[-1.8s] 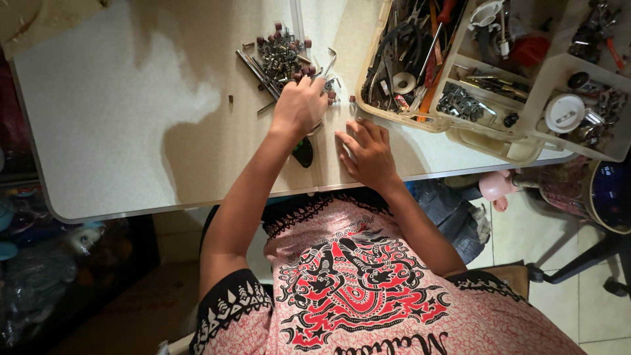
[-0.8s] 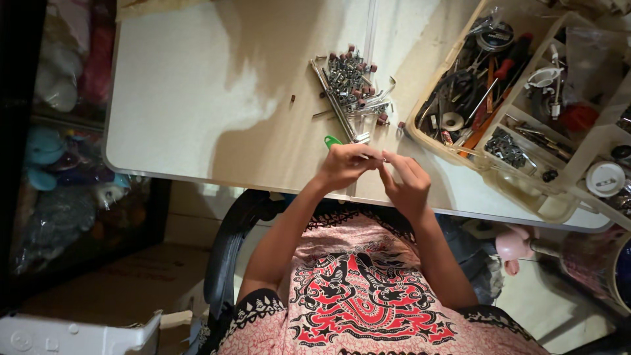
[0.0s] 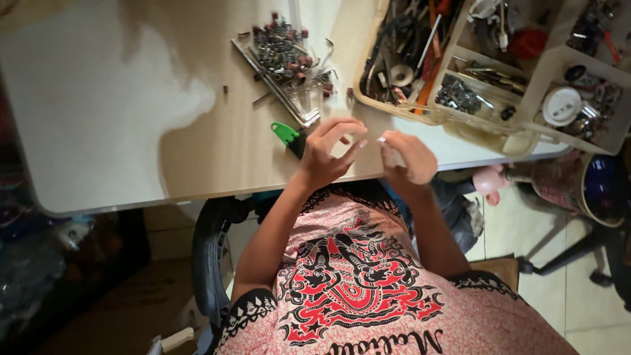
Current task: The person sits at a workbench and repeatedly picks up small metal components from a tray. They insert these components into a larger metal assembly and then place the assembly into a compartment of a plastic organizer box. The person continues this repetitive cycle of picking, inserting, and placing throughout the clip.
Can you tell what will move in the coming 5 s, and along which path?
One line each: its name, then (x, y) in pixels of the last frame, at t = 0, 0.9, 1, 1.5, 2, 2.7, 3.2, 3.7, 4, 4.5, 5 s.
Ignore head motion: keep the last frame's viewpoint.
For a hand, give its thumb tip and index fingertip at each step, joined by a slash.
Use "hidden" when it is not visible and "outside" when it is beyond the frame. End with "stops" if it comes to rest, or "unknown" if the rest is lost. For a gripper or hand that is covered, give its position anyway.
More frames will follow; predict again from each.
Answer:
small metal fastener: (381, 140) (444, 110) (446, 110) hidden hidden hidden hidden hidden hidden hidden hidden
small metal fastener: hidden hidden hidden hidden hidden hidden (350, 108) (358, 122) (372, 135) (379, 140) (383, 142)
left hand: (364, 141)/(362, 129) (370, 140)/(385, 122) (370, 139)/(386, 121) (357, 141)/(369, 124) (294, 110)/(293, 99) (329, 99)/(326, 97) (344, 113)/(346, 100) (356, 128)/(359, 116) (367, 144)/(368, 133) (373, 146)/(376, 133) (374, 143)/(381, 130)
right hand: (385, 140)/(388, 134) (451, 112)/(451, 106) (450, 113)/(450, 109) (455, 114)/(454, 103) (359, 146)/(353, 138) (357, 143)/(349, 133) (362, 142)/(356, 132) (372, 142)/(371, 132) (372, 141)/(377, 130) (383, 139)/(386, 135) (387, 141)/(392, 139)

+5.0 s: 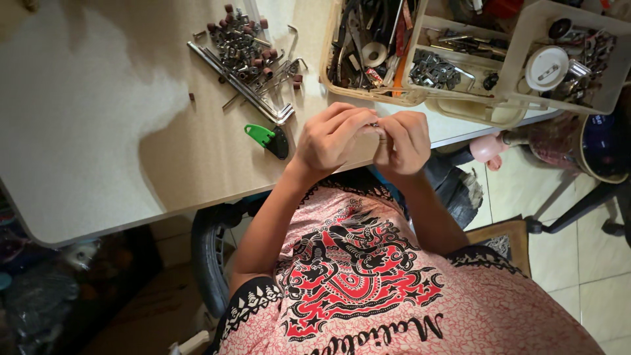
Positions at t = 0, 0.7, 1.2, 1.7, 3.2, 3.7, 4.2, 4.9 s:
small metal fastener: (375, 124) (384, 122) (430, 104) hidden hidden hidden hidden hidden
left hand: (365, 127)/(370, 112) (378, 123)/(382, 107) (370, 118)/(371, 97) (374, 111)/(378, 91) (336, 216)/(334, 210) (344, 205)/(344, 204) (295, 191)/(295, 195) (255, 121)/(251, 119)
right hand: (379, 122)/(383, 119) (386, 121)/(393, 117) (435, 107)/(440, 102) (426, 96)/(432, 80) (375, 122)/(377, 111) (369, 123)/(372, 111) (361, 114)/(361, 104) (325, 117)/(322, 107)

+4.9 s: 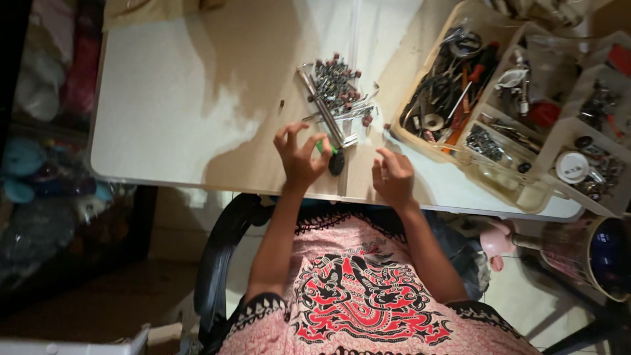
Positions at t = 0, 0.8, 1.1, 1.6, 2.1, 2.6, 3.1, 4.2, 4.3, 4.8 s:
small metal fastener: hidden hidden hidden hidden hidden (335, 102) (367, 144) (401, 175) (405, 176) (473, 188)
left hand: (323, 141)/(321, 139) (322, 139)/(322, 129) (321, 136)/(320, 126) (319, 137)/(321, 128) (334, 115)/(335, 100) (344, 110)/(343, 103) (364, 143)/(365, 137) (391, 172)/(403, 165) (397, 173)/(409, 167) (408, 173)/(414, 152)
right hand: (376, 160)/(378, 151) (382, 153)/(383, 139) (372, 142)/(371, 131) (366, 128)/(367, 116) (368, 148)/(369, 134) (368, 149)/(368, 135) (372, 150)/(374, 143) (404, 180)/(398, 180) (408, 181)/(403, 179) (475, 193)/(475, 193)

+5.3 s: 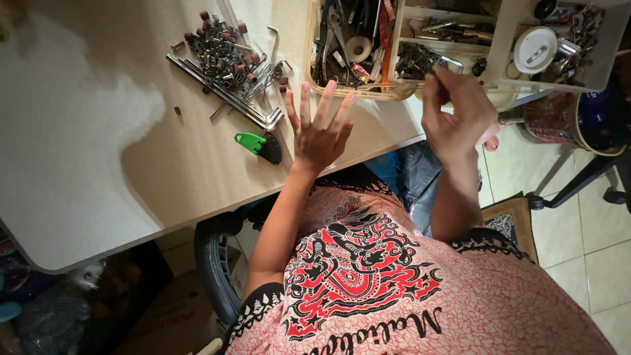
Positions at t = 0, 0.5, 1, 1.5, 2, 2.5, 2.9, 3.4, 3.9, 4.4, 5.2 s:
translucent plastic organizer toolbox: (471, 23) (471, 23) (471, 23) (471, 23) (469, 17) (490, 20) (498, 27) (490, 33) (463, 37) (457, 32) (457, 32)
left hand: (352, 119)/(351, 94) (351, 118)/(351, 96) (349, 117)/(350, 96) (347, 117)/(355, 98) (349, 113)/(356, 90) (358, 102)/(358, 79) (359, 92)/(358, 67) (339, 79)/(338, 47) (299, 109)/(290, 95) (224, 101)/(208, 90) (216, 86)/(205, 78)
right hand: (432, 77)/(439, 71) (430, 70)/(434, 62) (430, 104)/(433, 105) (443, 117)/(452, 104) (441, 110)/(447, 105) (438, 120)/(447, 114) (432, 131)/(440, 117) (403, 141)/(413, 123) (376, 154)/(380, 133) (308, 130)/(309, 120) (309, 121)/(310, 105)

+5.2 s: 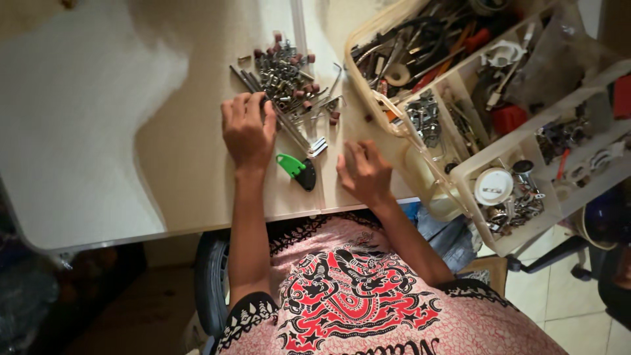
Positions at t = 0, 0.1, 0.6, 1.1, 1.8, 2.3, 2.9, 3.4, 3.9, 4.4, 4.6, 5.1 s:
small dark metal fastener: hidden hidden hidden (361, 150) hidden hidden hidden hidden hidden (377, 171) (376, 169) (375, 158)
left hand: (269, 104)/(261, 95) (269, 105)/(263, 96) (283, 115)/(283, 114) (359, 152)/(358, 150) (370, 164)/(370, 159) (368, 170)/(367, 167) (367, 174)/(369, 167) (360, 174)/(369, 160) (358, 168)/(364, 159) (373, 175)/(374, 168) (372, 169)/(374, 167) (372, 160)/(374, 148)
right hand: (342, 157)/(348, 143) (343, 158)/(348, 141) (346, 160)/(351, 142) (366, 164)/(370, 149) (371, 156)/(368, 156) (370, 157)/(366, 156) (373, 159)/(368, 159) (370, 160)/(365, 158) (376, 163)/(361, 152) (375, 169)/(363, 167) (366, 171)/(362, 164) (354, 175)/(361, 163)

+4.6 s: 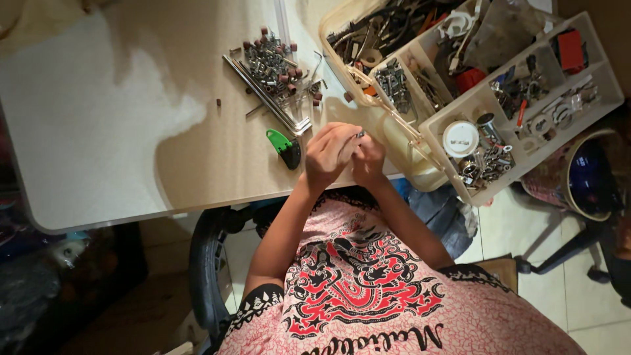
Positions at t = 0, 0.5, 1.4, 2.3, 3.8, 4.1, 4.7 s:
small dark metal fastener: (360, 134) (357, 121) hidden hidden hidden hidden hidden
left hand: (356, 136)/(357, 132) (355, 125)/(354, 109) (383, 82)/(391, 57) (378, 92)/(375, 73) (409, 130)/(429, 123) (409, 133)/(431, 125) (350, 117)/(359, 103)
right hand: (355, 146)/(351, 140) (343, 150)/(348, 136) (337, 145)/(340, 127) (338, 140)/(340, 120) (406, 199)/(406, 195) (393, 179)/(404, 188) (399, 177)/(402, 181)

